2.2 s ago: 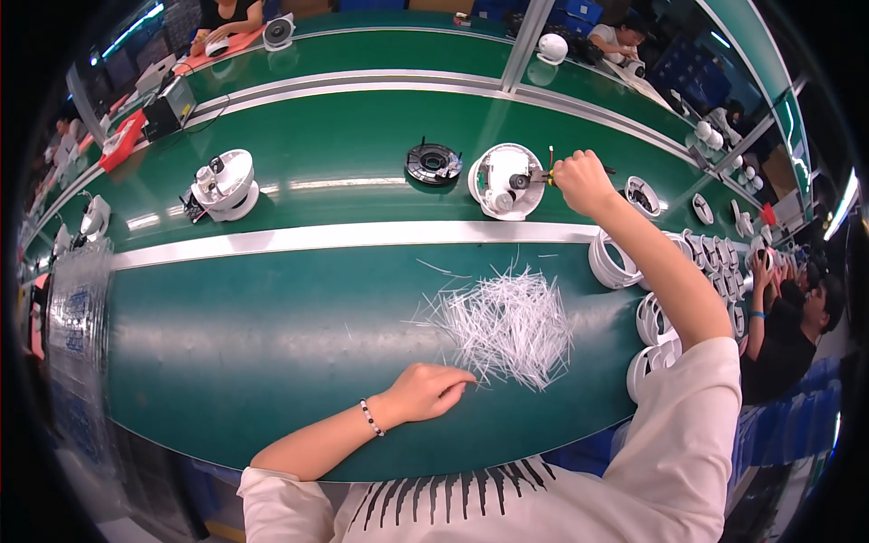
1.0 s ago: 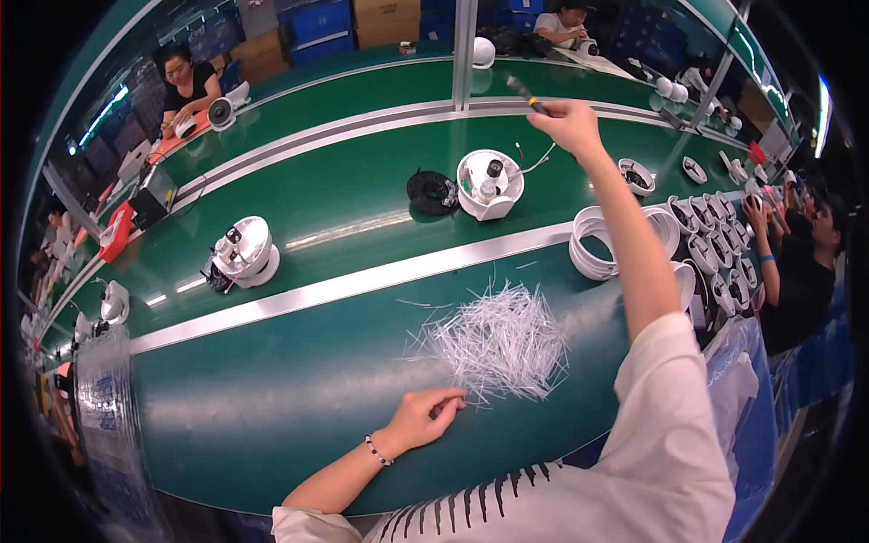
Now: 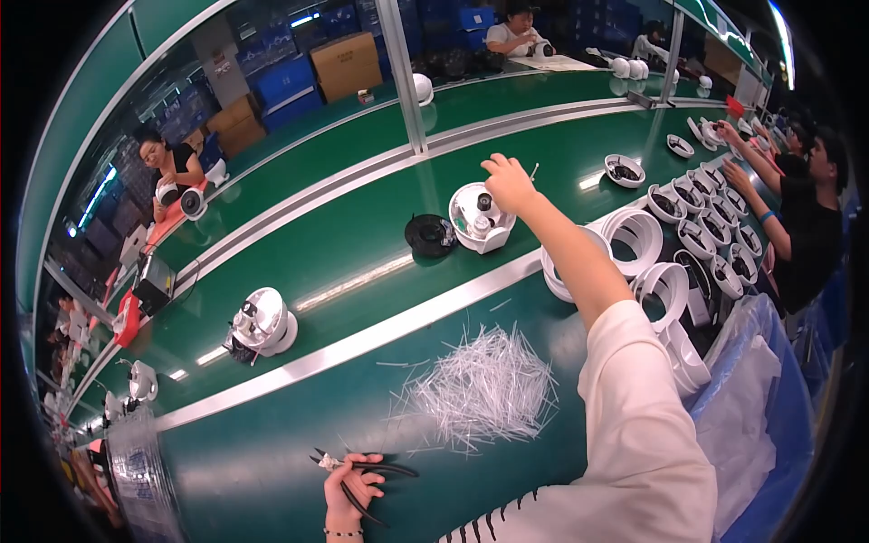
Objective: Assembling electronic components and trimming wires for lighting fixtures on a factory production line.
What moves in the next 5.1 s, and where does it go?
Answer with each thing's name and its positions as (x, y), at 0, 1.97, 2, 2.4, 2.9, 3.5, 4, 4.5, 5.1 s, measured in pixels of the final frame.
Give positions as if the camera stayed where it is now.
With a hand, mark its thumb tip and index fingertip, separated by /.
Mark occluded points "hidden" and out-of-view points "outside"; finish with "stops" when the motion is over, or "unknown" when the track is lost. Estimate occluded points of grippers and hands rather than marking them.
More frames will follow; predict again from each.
black-handled cutting pliers with yellow bands: (345, 467) (341, 466) (341, 466) (325, 482) (269, 389) (435, 256) (437, 250) (439, 246) (487, 158)
black disc with circuit board: (430, 235) (359, 345) (359, 369) (298, 418) (278, 418) stops
white dome housing with wires: (263, 320) (263, 320) (263, 320) (263, 320) (263, 320) (341, 276) (360, 275) (361, 272) (335, 289)
black disc with circuit board: (240, 348) (240, 348) (240, 348) (240, 348) (240, 348) (240, 348) (240, 348) (240, 348) (338, 296)
right hand: (499, 191)/(495, 186) (393, 318)/(390, 316) (385, 357)/(383, 355) (328, 436)/(329, 431) (330, 441)/(295, 361) (436, 279)/(459, 283) (450, 271)/(464, 246) (458, 260)/(466, 240) (481, 190)/(500, 181)

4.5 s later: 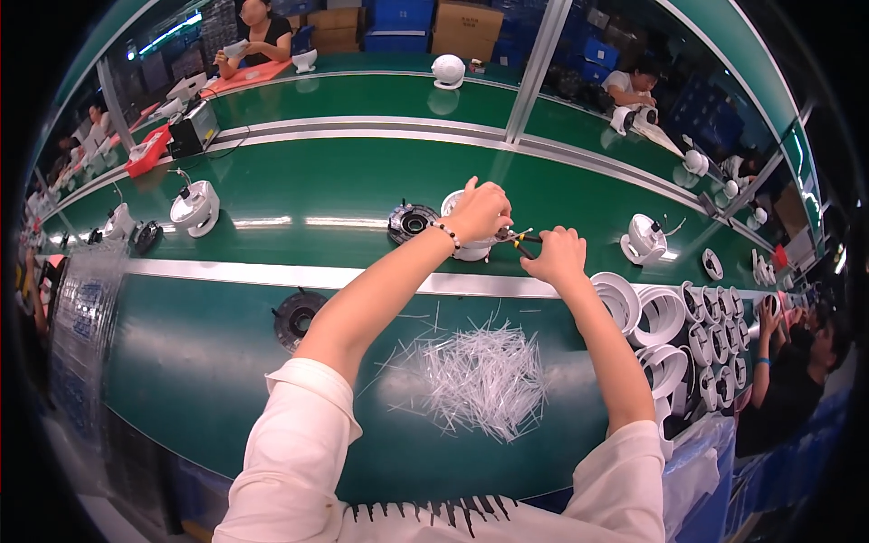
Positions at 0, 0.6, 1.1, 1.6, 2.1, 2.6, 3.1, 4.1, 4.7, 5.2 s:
black-handled cutting pliers with yellow bands: (519, 239) (610, 196) (583, 221) (500, 303) (440, 385) (392, 445) (433, 383) (442, 374) (455, 371) (486, 359)
white dome housing with wires: (470, 225) (634, 250) stops
black disc with circuit board: (411, 224) (449, 235) (397, 253) (213, 359) (202, 367) stops
white dome housing with wires: (194, 206) (194, 206) (194, 206) (194, 206) (194, 206) (194, 206) (256, 189) (404, 323) (421, 325) (457, 267)
left hand: (504, 224)/(501, 220) (468, 229)/(460, 217) (388, 255)/(389, 248) (222, 383)/(220, 366) outside (158, 249)/(164, 241) (254, 195)/(263, 202) (367, 357)/(384, 304) (379, 351)/(398, 302) (413, 293)/(426, 245)
right hand: (529, 259)/(544, 247) (595, 217)/(606, 218) (571, 248)/(579, 227) (500, 337)/(502, 286) (459, 433)/(444, 383) (403, 465)/(394, 424) (431, 408)/(410, 400) (452, 386)/(410, 398) (446, 384)/(426, 401) (473, 371)/(448, 386)

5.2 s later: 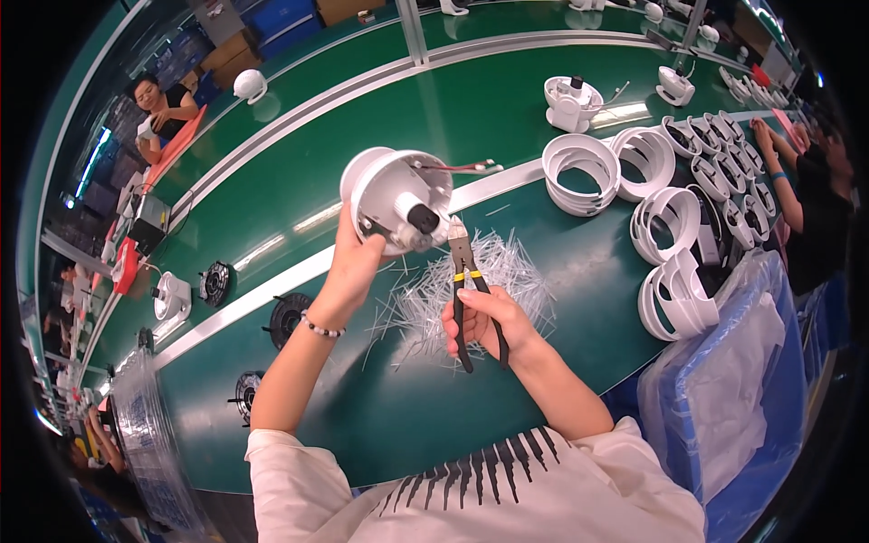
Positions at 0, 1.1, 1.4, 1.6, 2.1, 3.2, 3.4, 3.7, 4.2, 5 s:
black-handled cutting pliers with yellow bands: (467, 274) (392, 433) (363, 436) stops
black disc with circuit board: (291, 320) (291, 320) (291, 320) (291, 320) (291, 320) (276, 341) (278, 339) (306, 340) (289, 361) (268, 375)
white dome housing with wires: (398, 200) (374, 149) stops
white plastic ring: (580, 171) (580, 171) (580, 171) (576, 173) (440, 230) (340, 404) (317, 398) (272, 352) (274, 356) (261, 377)
left hand: (378, 242)/(371, 192) (324, 390)/(327, 397) (319, 393)/(319, 396) (326, 375)/(327, 383) (275, 340)/(264, 328) (277, 338)/(261, 329) (285, 339)/(271, 329) (316, 351)/(315, 320) (295, 342)/(328, 321) (284, 346)/(324, 325)
right hand: (460, 292)/(444, 316) (407, 445)/(393, 407) (473, 231)/(481, 203) (557, 182)/(566, 169) (495, 242)/(504, 245) (394, 443)/(351, 366) (375, 426)/(341, 348) (341, 388)/(334, 293) (344, 397)/(337, 290) (352, 411)/(300, 324)

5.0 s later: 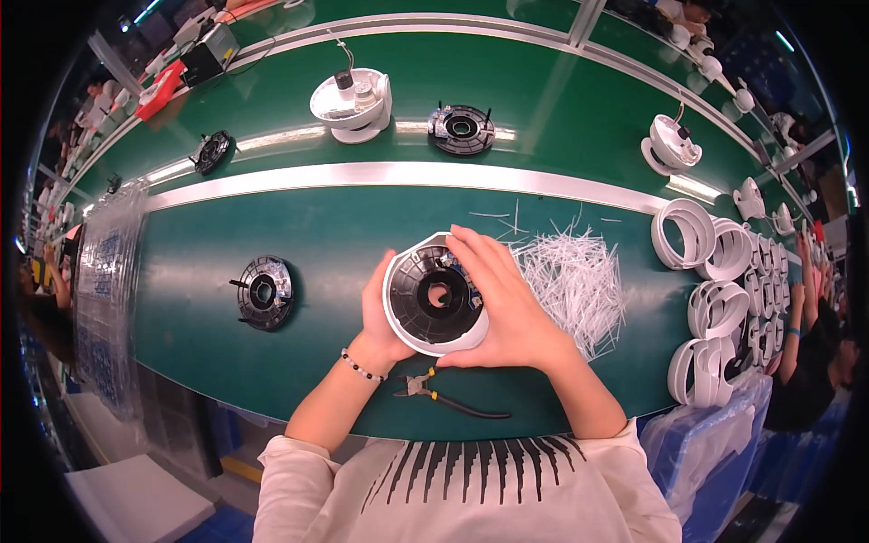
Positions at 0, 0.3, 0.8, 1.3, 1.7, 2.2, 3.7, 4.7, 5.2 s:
black disc with circuit board: (437, 293) (459, 313) (746, 291) (705, 174) (716, 171) stops
black disc with circuit board: (460, 129) (460, 129) (460, 129) (460, 129) (512, 146) (524, 135) (490, 177) (493, 248) (498, 248)
white plastic ring: (437, 295) (458, 313) (752, 291) (707, 173) (716, 170) stops
white plastic ring: (683, 233) (683, 233) (683, 233) (683, 233) (678, 230) (707, 242) (551, 243) (503, 248) (503, 251)
left hand: (379, 246)/(447, 246) (379, 251)/(454, 255) (551, 184)/(593, 202) (600, 131)/(605, 135) (551, 112)/(550, 97) (529, 123)/(527, 108) (488, 194)/(465, 146) (444, 177)/(528, 192) (478, 217)/(528, 191)
right hand: (450, 356)/(454, 238) (458, 370)/(466, 253) (567, 303)/(647, 211) (683, 243)/(709, 235) (685, 217)/(702, 205) (695, 190)/(706, 187) (532, 284)/(594, 220) (477, 302)/(566, 207) (461, 296)/(581, 226)

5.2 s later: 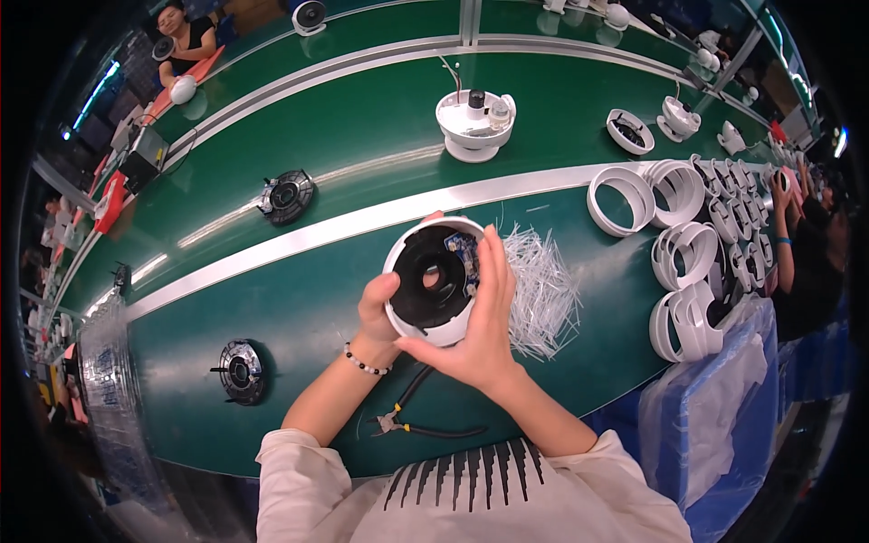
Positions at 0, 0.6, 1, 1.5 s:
black-handled cutting pliers with yellow bands: (402, 418) (402, 418) (418, 358) (613, 42)
black disc with circuit board: (434, 277) (376, 150) (418, 138) (418, 138)
white plastic ring: (436, 280) (378, 148) (414, 139) (414, 139)
left hand: (388, 263)/(440, 217) (350, 145)/(353, 144) (413, 99)/(405, 77) (506, 109)/(514, 101)
right hand: (405, 334)/(492, 236) (468, 434)/(419, 382) (475, 338)/(451, 314) (629, 80)/(625, 74)

